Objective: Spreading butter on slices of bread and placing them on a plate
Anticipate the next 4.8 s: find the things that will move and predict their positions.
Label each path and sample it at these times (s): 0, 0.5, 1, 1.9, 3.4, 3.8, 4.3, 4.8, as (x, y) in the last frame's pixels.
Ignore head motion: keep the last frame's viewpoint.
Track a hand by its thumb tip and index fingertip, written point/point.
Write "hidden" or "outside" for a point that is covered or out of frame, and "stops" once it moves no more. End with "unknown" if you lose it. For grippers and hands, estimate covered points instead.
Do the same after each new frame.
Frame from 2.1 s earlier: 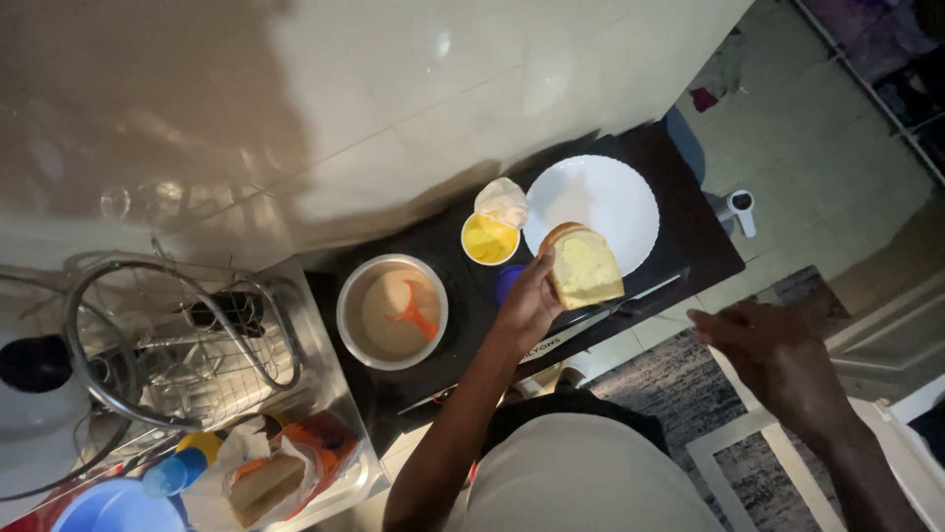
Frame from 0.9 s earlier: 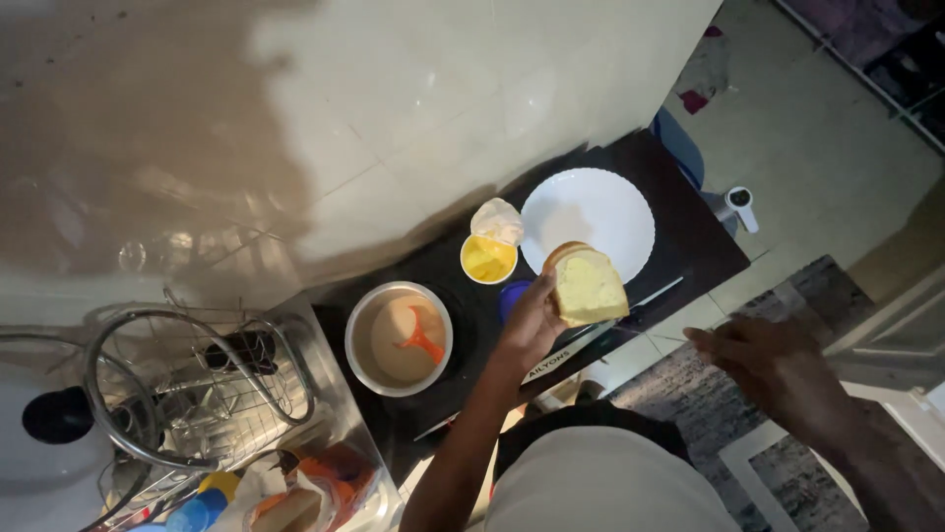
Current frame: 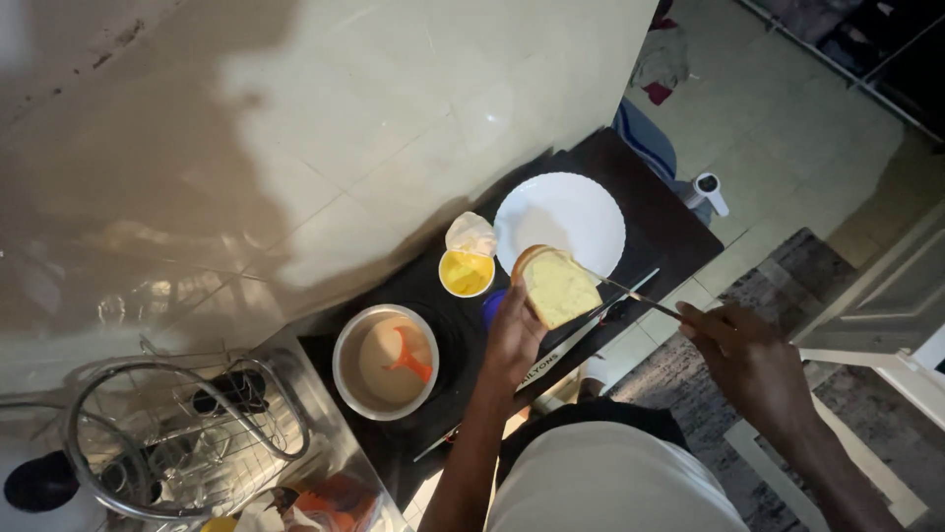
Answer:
buttered bread slice: (560, 288) (556, 282) (534, 282) (513, 354) (530, 316) (525, 325) (549, 301) (570, 300)
red-handled knife: (657, 306) (624, 306) (600, 303) (532, 265) (482, 256) (513, 244) (634, 311) (641, 314)
left hand: (518, 282)/(539, 263) (516, 279)/(533, 257) (494, 283)/(507, 254) (478, 351)/(492, 335) (501, 304)/(495, 286) (505, 318)/(513, 306) (511, 297)/(529, 280) (532, 296)/(548, 276)
right hand: (689, 332)/(676, 304) (660, 358)/(648, 312) (638, 349)/(621, 313) (581, 261)/(541, 256) (483, 234)/(492, 230) (523, 225)/(526, 233) (663, 333)/(660, 319) (663, 342)/(660, 316)

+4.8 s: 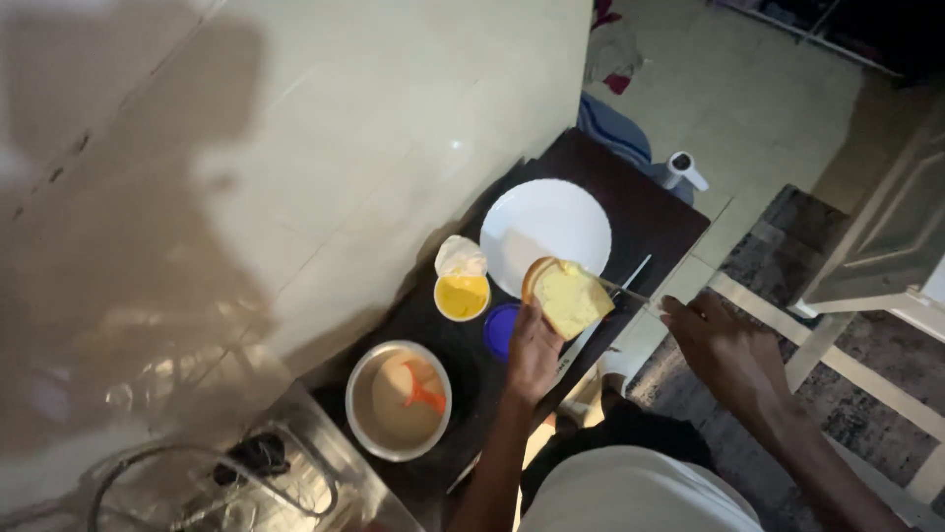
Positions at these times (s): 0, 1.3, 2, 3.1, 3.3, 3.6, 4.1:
buttered bread slice: (571, 299) (544, 299) (531, 301) (544, 320) stops
red-handled knife: (644, 300) (608, 303) (609, 314) (604, 272) (600, 287) (613, 312) (614, 325)
left hand: (534, 302)/(546, 279) (505, 306)/(521, 272) (499, 312)/(512, 290) (512, 331)/(523, 308) stops
right hand: (671, 324)/(663, 299) (664, 331)/(632, 306) (670, 330)/(629, 314) (639, 277)/(621, 265) (638, 295)/(615, 281) (653, 312)/(629, 297) (655, 324)/(639, 312)

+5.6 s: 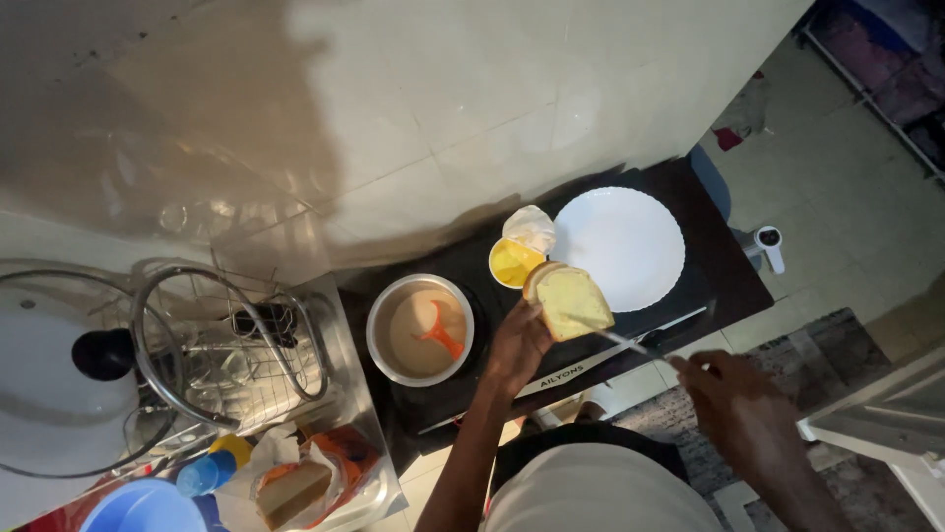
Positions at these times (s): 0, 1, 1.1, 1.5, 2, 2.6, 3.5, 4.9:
buttered bread slice: (573, 303) (565, 298) (568, 299) (569, 305) (583, 319) (627, 277) stops
buttered bread slice: hidden hidden hidden hidden (534, 303) (553, 328) (546, 289) (550, 303)
red-handled knife: (642, 349) (632, 353) (644, 342) (640, 309) (636, 281) (657, 254) (613, 324) (603, 313)
left hand: (541, 301)/(552, 279) (533, 300)/(538, 281) (535, 301)/(542, 280) (535, 309)/(544, 290) (536, 319)/(539, 306) (510, 307)/(542, 306) (509, 285)/(526, 273) (510, 296)/(534, 284)
right hand: (690, 383)/(672, 356) (676, 388)/(660, 360) (679, 378)/(668, 346) (665, 350)/(664, 330) (628, 338)/(624, 315) (643, 291)/(663, 277) (659, 376)/(642, 344) (637, 350)/(625, 322)

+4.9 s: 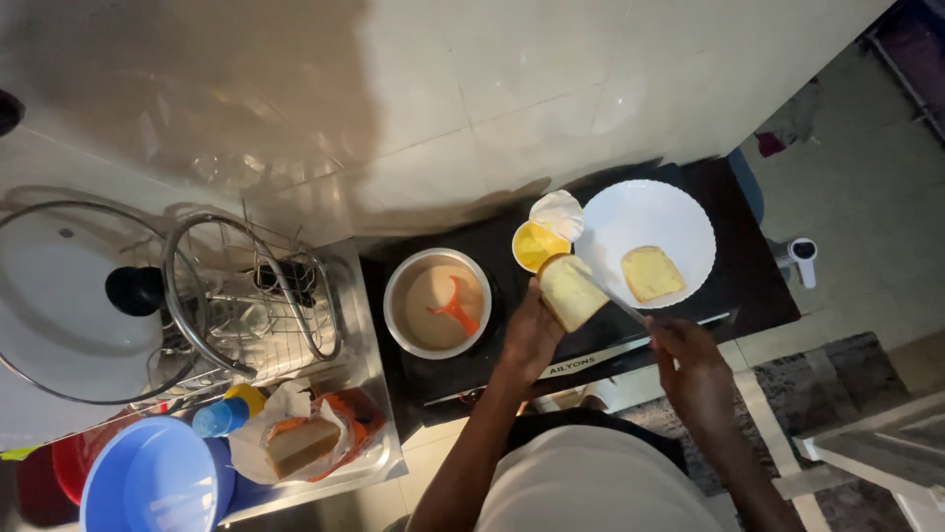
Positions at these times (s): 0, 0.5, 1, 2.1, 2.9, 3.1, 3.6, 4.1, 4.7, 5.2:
buttered bread slice: (571, 293) (536, 313) (565, 317) (572, 303) (563, 303) (567, 283) (611, 265) (617, 259) (629, 267) (632, 269)
red-handled knife: (626, 307) (628, 319) (563, 244) (576, 242) (608, 253) (648, 281) (686, 308) (678, 326) (675, 327) (679, 312)
left hand: (531, 282)/(556, 272) (501, 306)/(523, 292) (543, 293)/(566, 288) (546, 285)/(549, 273) (529, 288)/(552, 282) (526, 265)/(557, 256) (569, 254)/(597, 243) (575, 252)/(599, 236) (586, 255)/(612, 238) (593, 256)/(618, 233)
right hand: (657, 348)/(648, 319) (668, 355)/(651, 328) (583, 233)/(585, 238) (592, 224)/(590, 232) (636, 263)/(631, 255) (677, 314)/(676, 298) (706, 342)/(704, 321) (720, 385)/(708, 349) (704, 366)/(702, 339) (722, 368)/(705, 326)

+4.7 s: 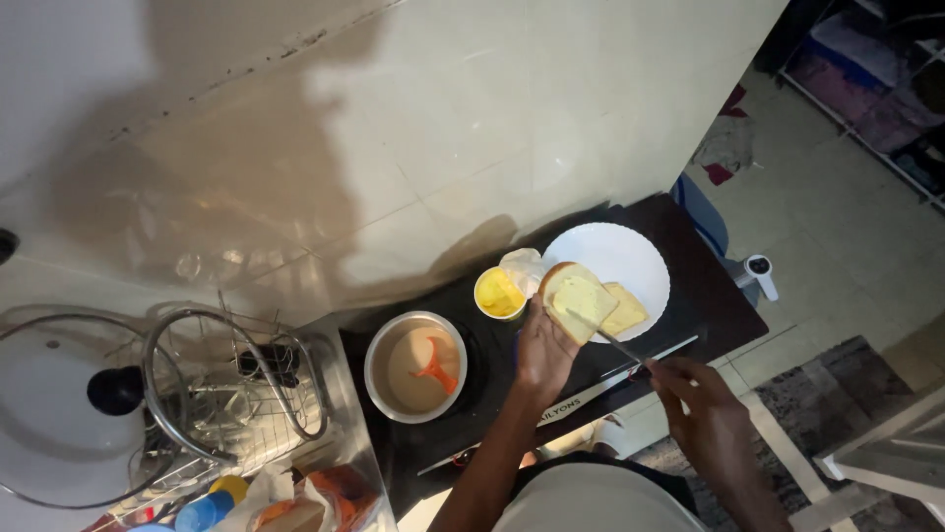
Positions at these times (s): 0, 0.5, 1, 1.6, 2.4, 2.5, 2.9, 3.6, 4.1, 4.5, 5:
buttered bread slice: (577, 301) (578, 303) (575, 306) (573, 317) (577, 309) (580, 311) (570, 310) (579, 318) (582, 321) (578, 315) (576, 317)
red-handled knife: (626, 352) (627, 337) (632, 310) (637, 333) (650, 342) (654, 334) (651, 358) (663, 348) (641, 323) (659, 329) (622, 350)
left hand: (536, 296)/(560, 278) (541, 296)/(561, 272) (537, 297)/(560, 278) (538, 304)/(560, 290) (538, 295)/(565, 285) (543, 298)/(569, 285) (535, 299)/(561, 285) (545, 302)/(568, 287) (542, 309)/(566, 297) (536, 306)/(562, 296) (536, 305)/(563, 288)
right hand: (658, 385)/(650, 359) (676, 384)/(650, 346) (687, 338)/(664, 316) (702, 355)/(661, 333) (718, 365)/(683, 341) (704, 358)/(678, 338) (697, 377)/(679, 352) (695, 376)/(684, 354) (696, 357)/(666, 332) (694, 373)/(688, 356) (653, 385)/(640, 357)

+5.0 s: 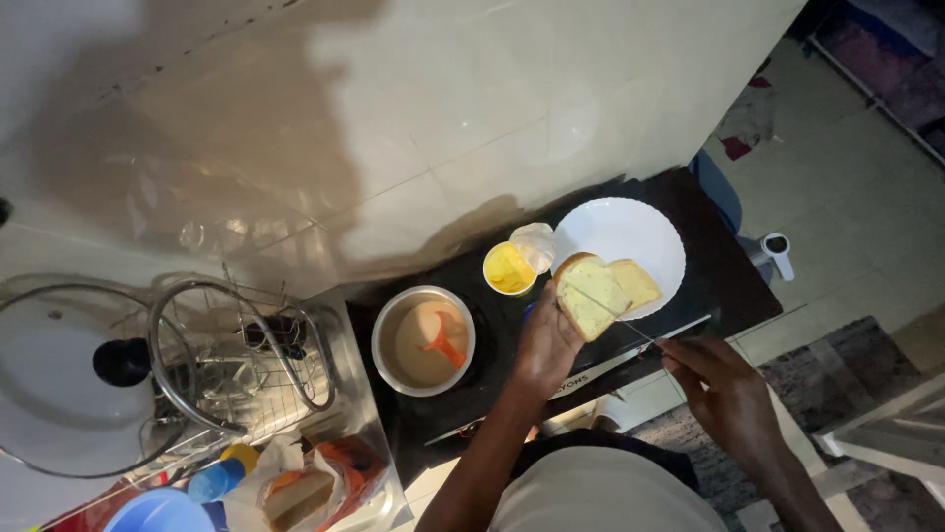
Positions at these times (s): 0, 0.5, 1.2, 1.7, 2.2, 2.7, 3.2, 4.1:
red-handled knife: (638, 331) (628, 339) (668, 347) (653, 337) (648, 333) (639, 324) (631, 340) (625, 317)
left hand: (550, 282)/(578, 266) (552, 288)/(579, 274) (533, 285)/(558, 264) (530, 290)/(550, 262) (529, 296)/(554, 268) (540, 294)/(560, 269) (528, 291)/(550, 263) (532, 290)/(555, 265)
right hand: (669, 367)/(657, 338) (656, 374)/(648, 348) (689, 378)/(687, 363) (677, 377)/(673, 356) (665, 373)/(665, 355) (657, 364)/(653, 335) (658, 381)/(643, 344) (666, 382)/(649, 342)

